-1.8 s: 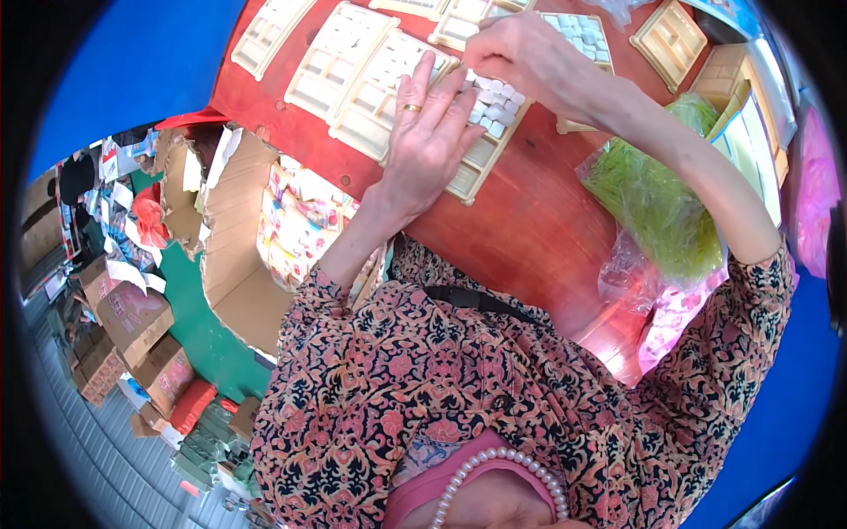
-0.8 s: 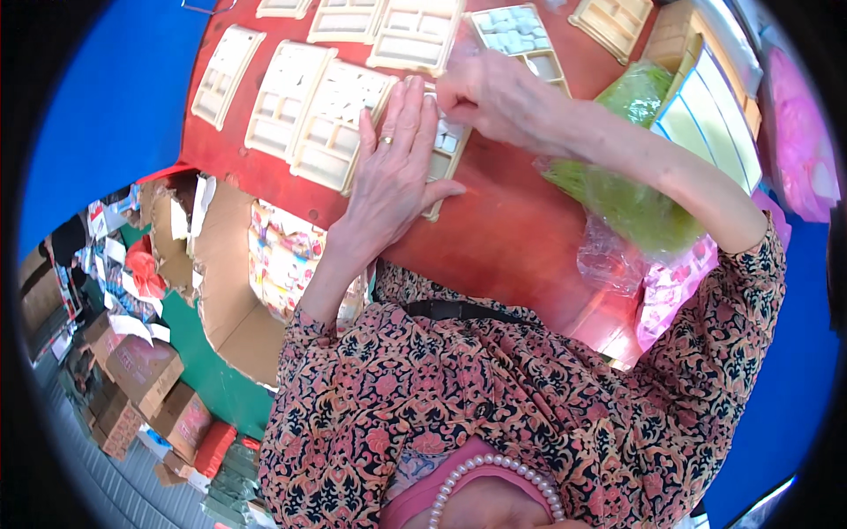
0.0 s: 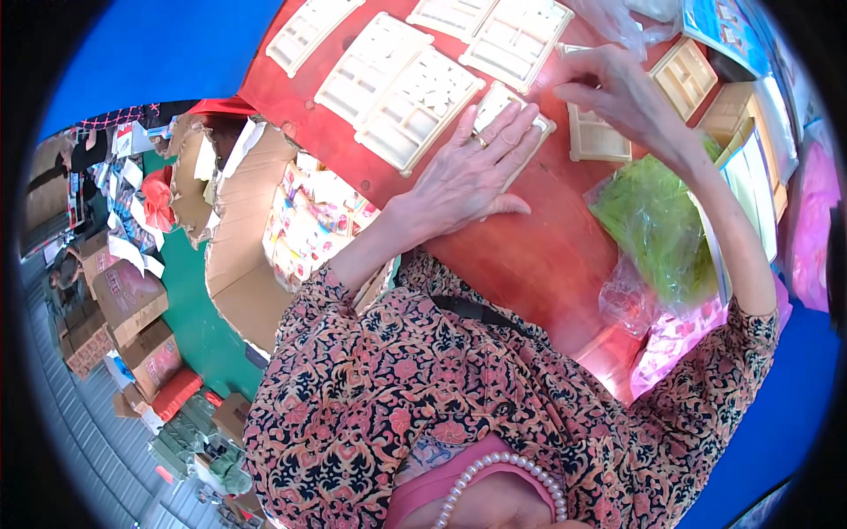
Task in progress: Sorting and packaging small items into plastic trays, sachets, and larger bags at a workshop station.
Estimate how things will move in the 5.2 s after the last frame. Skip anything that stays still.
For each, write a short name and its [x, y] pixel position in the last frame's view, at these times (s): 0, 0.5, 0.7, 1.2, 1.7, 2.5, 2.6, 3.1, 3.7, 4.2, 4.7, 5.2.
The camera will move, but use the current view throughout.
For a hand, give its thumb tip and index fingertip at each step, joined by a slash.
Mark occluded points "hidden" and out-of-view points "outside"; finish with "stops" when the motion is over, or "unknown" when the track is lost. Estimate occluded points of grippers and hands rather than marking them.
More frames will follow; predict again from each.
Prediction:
small white pieces: hidden hidden hidden hidden hidden hidden hidden hidden [491, 84] [524, 55] [558, 28] [591, 5]
left hand: [518, 212]/[535, 128] [471, 176]/[440, 97] [474, 183]/[457, 101] [482, 185]/[455, 102] [471, 172]/[451, 97] [468, 157]/[442, 90] [466, 158]/[438, 92] [469, 159]/[447, 91] [472, 169]/[456, 98] [486, 159]/[473, 78] [474, 151]/[472, 73] [343, 36]/[307, 0]
right hand: [561, 90]/[565, 87] [479, 96]/[467, 86] [496, 78]/[481, 64] outside outside [485, 83]/[489, 78] [472, 96]/[479, 91] [455, 88]/[468, 82] [481, 69]/[487, 69] [502, 29]/[504, 33] outside outside

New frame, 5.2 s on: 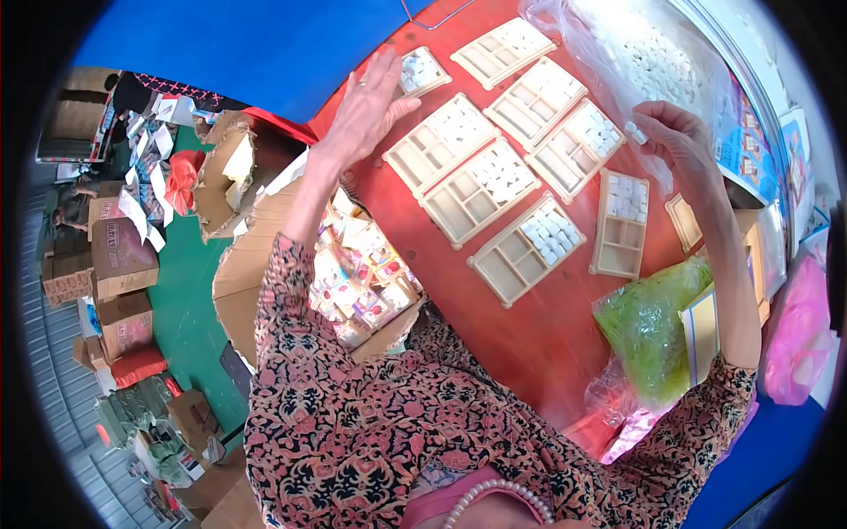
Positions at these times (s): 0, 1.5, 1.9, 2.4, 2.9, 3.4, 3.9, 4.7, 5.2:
beige compartment tray with white pieces: [404, 79] [397, 77] [399, 81] [396, 81] [387, 80] [389, 78] [393, 75] [402, 75] [403, 79]
small white pieces: [635, 134] [616, 137] [616, 139] [618, 142] [616, 141] [612, 138] [616, 141] stops
left hand: [422, 106]/[399, 57] [416, 88]/[403, 64] [404, 66]/[400, 59] [400, 65]/[401, 63] [427, 95]/[406, 56] [433, 97]/[418, 49] [406, 90]/[383, 49] [394, 80]/[393, 71] [398, 68]/[395, 65]
right hand: [639, 115]/[633, 114] [616, 119]/[611, 118] [615, 120]/[612, 122] [619, 121]/[614, 125] [617, 120]/[613, 126] [615, 119]/[608, 120] [616, 122]/[613, 126] stops

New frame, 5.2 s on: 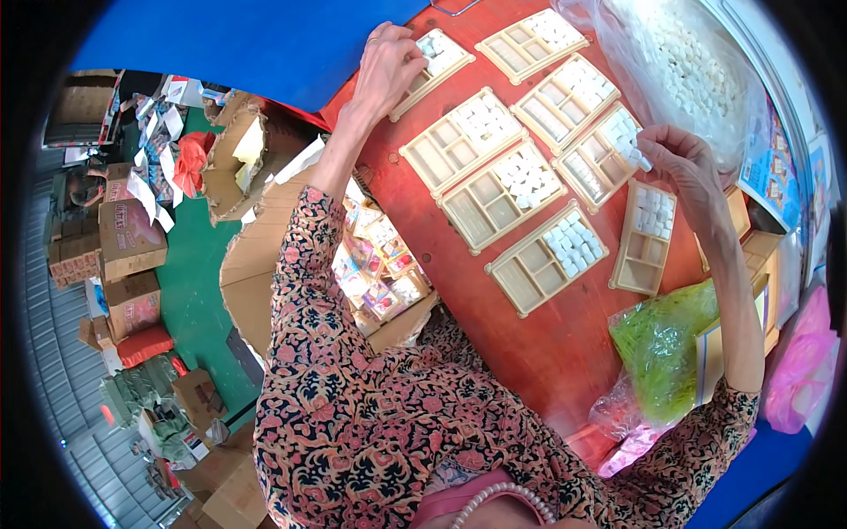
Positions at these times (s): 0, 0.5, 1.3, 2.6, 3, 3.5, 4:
left hand: [420, 59]/[418, 56] [415, 53]/[412, 52] [437, 64]/[425, 32] [414, 50]/[416, 47] [413, 50]/[413, 48] [414, 46]/[420, 41] [545, 21]/[546, 17]

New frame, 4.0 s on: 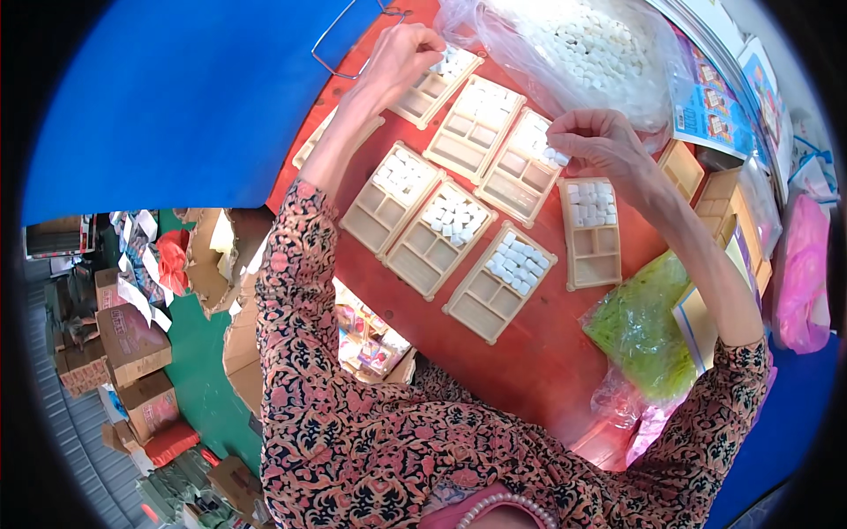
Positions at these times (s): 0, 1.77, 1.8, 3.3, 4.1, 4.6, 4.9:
beige compartment tray with white pieces: [437, 83] [449, 94] [453, 94] [425, 81] stops
small white pieces: [557, 156] [573, 145] [577, 144] hidden hidden hidden hidden
left hand: [436, 55]/[437, 49] [481, 60]/[485, 51] [486, 59]/[491, 51] outside [564, 205]/[565, 196] [576, 225]/[586, 199] [580, 246]/[603, 207]
right hand: [552, 135]/[553, 144] [568, 128]/[566, 136] [571, 126]/[568, 133] [635, 19]/[633, 27] [594, 197]/[599, 189] [639, 108]/[638, 119] [658, 23]/[653, 24]

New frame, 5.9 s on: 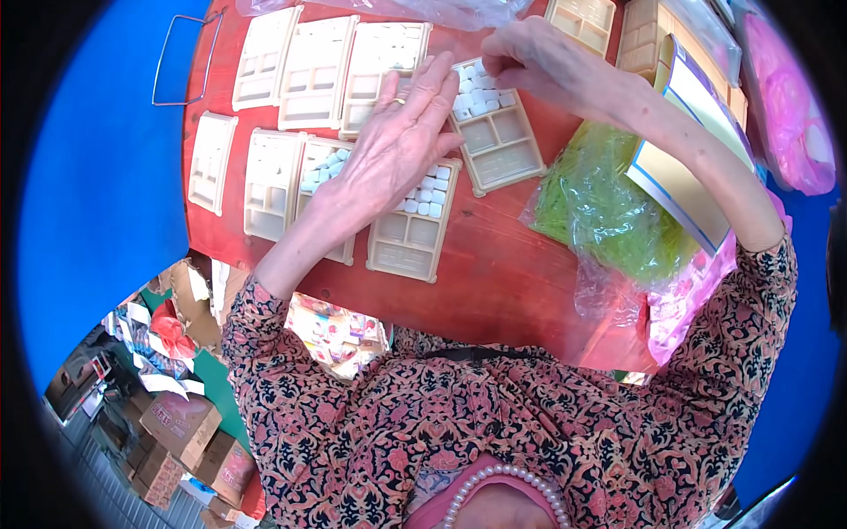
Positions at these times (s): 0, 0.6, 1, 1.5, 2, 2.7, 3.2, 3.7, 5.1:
clear bag of green plastic picks: [603, 202] [603, 202] [603, 202] [603, 202] [603, 202] [603, 202] [603, 202] [603, 202] [605, 167]
left hand: [454, 144]/[458, 80] [462, 132]/[470, 71] [427, 235]/[413, 165] [441, 275]/[413, 212] unknown
right hand: [500, 76]/[503, 65] [500, 72]/[503, 61] [515, 104]/[513, 95] [498, 152]/[489, 136] [423, 172]/[415, 160] [438, 138]/[446, 128] [500, 127]/[497, 115] [657, 223]/[655, 215] [646, 204]/[647, 191]

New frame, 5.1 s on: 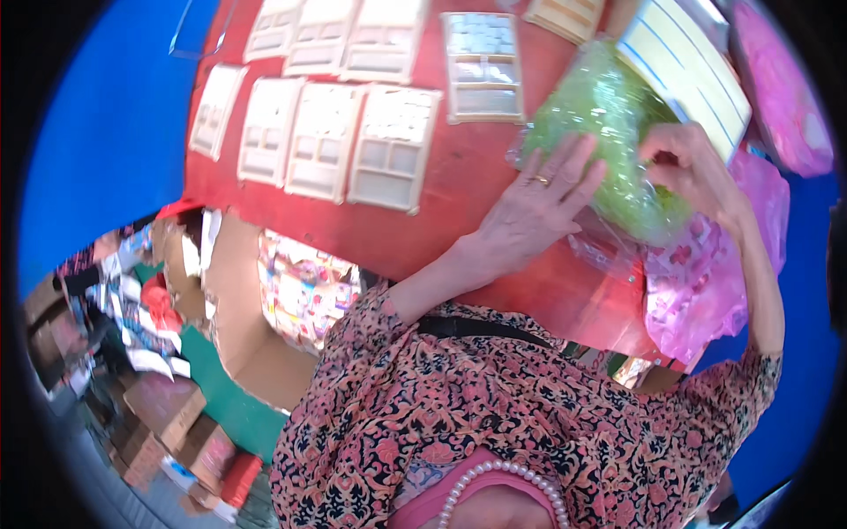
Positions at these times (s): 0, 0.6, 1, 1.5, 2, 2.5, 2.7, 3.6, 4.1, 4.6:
clear bag of green plastic picks: [609, 139] [616, 144] [624, 167] stops
bunch of green plastic picks: hidden [686, 136] [693, 110] [571, 142] [563, 158] [561, 170] [556, 162] [434, 179] [435, 164] [430, 170]
single green plastic pick: hidden hidden hidden hidden hidden hidden hidden hidden [448, 119] [459, 12]
left hand: [570, 235]/[602, 168] [563, 230]/[585, 160] [613, 112]/[617, 84] [552, 88]/[604, 127] [574, 123]/[599, 144] [572, 148]/[598, 153] [557, 143]/[587, 153] [422, 152]/[459, 157] [435, 143]/[463, 147] [425, 147]/[459, 136]
right hand: [653, 176]/[653, 161] [675, 148]/[682, 144] [688, 116]/[690, 120] [574, 116]/[564, 104] [583, 117]/[574, 115] [582, 128]/[572, 128] [584, 106]/[575, 113] [466, 80]/[465, 82] [454, 90]/[466, 95] outside

